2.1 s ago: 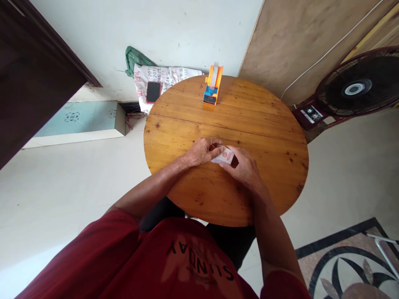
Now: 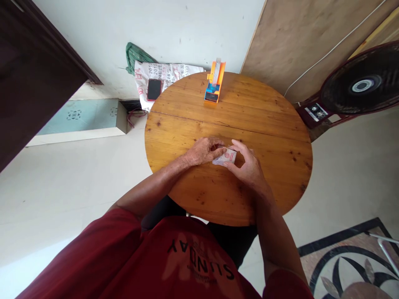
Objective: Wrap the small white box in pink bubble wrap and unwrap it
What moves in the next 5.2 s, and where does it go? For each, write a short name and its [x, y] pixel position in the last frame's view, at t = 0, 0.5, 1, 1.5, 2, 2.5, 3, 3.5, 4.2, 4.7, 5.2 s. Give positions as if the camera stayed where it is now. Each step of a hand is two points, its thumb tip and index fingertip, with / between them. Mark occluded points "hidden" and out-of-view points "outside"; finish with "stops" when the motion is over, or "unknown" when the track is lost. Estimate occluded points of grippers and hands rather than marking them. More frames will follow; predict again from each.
left hand: [226, 150]/[226, 150] [227, 151]/[225, 153] [227, 150]/[225, 153] [226, 151]/[225, 153] [227, 151]/[225, 154] [226, 152]/[225, 154] [226, 151]/[226, 153] [226, 149]/[224, 154] [226, 147]/[225, 140] [223, 161]/[228, 143] [221, 156]/[227, 141]
right hand: [226, 162]/[231, 140] [233, 152]/[228, 150] [233, 154]/[235, 144] [235, 150]/[231, 148] [236, 151]/[235, 145] [235, 147]/[231, 147] [232, 153]/[227, 155] [236, 159]/[234, 154] [228, 159]/[233, 138] [231, 164]/[235, 140] [230, 160]/[235, 139]

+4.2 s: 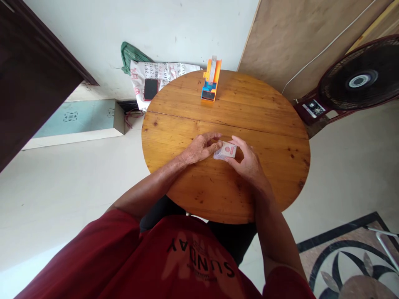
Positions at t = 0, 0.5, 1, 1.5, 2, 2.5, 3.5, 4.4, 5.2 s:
left hand: [223, 145]/[222, 138] [220, 159]/[226, 141] [219, 155]/[225, 139] [220, 155]/[229, 138] [222, 154]/[230, 145] [217, 158]/[224, 136] [216, 152]/[218, 146] [217, 151]/[223, 139] [223, 154]/[223, 148]
right hand: [226, 157]/[230, 136] [229, 162]/[232, 138] [228, 158]/[233, 137] [229, 158]/[230, 139] [228, 156]/[229, 139] [230, 160]/[235, 139] [232, 154]/[230, 152] [234, 153]/[237, 135] [227, 158]/[229, 139]

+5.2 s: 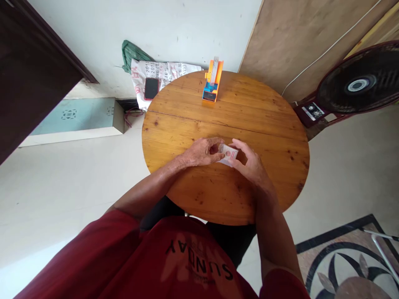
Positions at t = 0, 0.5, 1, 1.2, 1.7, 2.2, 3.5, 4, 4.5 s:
small white box with red logo: [228, 154] [230, 161] [228, 167] [223, 172] [217, 176] [216, 172] [220, 162] stops
pink bubble wrap sheet: [228, 155] [230, 160] [232, 161] [232, 163] [229, 167] [225, 158] [228, 152] stops
left hand: [224, 156]/[224, 150] [226, 162]/[230, 153] [229, 175]/[237, 144] [230, 174]/[238, 150] [230, 162]/[231, 162] [224, 148]/[218, 152] [221, 139]/[219, 141] [228, 157]/[221, 145] [219, 143]/[213, 146]
right hand: [228, 159]/[230, 141] [239, 148]/[233, 151] [252, 146]/[245, 147] [260, 144]/[252, 145] [262, 141]/[255, 143] [259, 144]/[255, 143] [244, 146]/[240, 143] [239, 149]/[238, 142] [243, 147]/[240, 142]

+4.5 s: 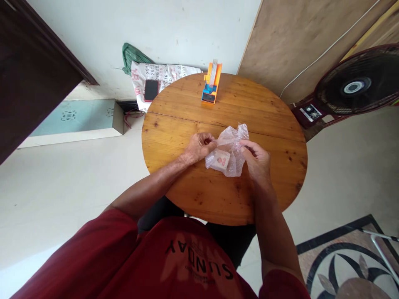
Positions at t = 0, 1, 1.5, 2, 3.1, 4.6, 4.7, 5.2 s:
pink bubble wrap sheet: [228, 152] [225, 146] [227, 145] [225, 145] [224, 145] [215, 150] [216, 150] [218, 148]
left hand: [218, 143]/[212, 146] [206, 133]/[205, 129] [218, 143]/[220, 143] [214, 142]/[214, 131] [216, 145]/[216, 141] [211, 170]/[211, 172] [210, 168]/[211, 171] [213, 162]/[207, 165]
right hand: [241, 148]/[239, 142] [241, 152]/[238, 142] [240, 151]/[239, 142] [240, 149]/[240, 140] [235, 151]/[234, 144] [235, 152]/[234, 156] [234, 153]/[233, 156] [237, 151]/[234, 149]

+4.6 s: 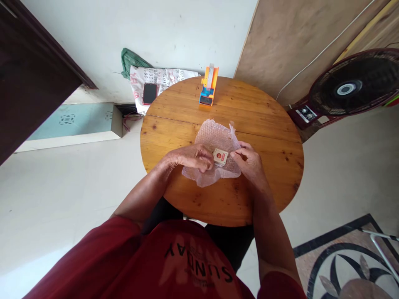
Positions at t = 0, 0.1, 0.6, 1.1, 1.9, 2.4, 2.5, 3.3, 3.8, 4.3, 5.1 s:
small white box with red logo: [219, 157] [219, 157] [219, 157] [219, 157] [219, 157] [220, 155] [220, 155] [275, 152] [270, 152] stops
left hand: [209, 171]/[209, 173] [208, 169]/[209, 173] [211, 163]/[205, 166] [207, 144]/[207, 140] [209, 156]/[220, 136] [210, 160]/[223, 138] [211, 162]/[224, 138] [215, 164]/[217, 143] stops
right hand: [232, 153]/[231, 158] [232, 154]/[231, 157] [235, 153]/[232, 150] [232, 154]/[232, 145] [233, 152]/[233, 140] [219, 163]/[222, 148] [219, 163]/[221, 150] [272, 154]/[282, 145] [266, 155]/[275, 144] [236, 151]/[232, 145] [223, 164]/[220, 143]

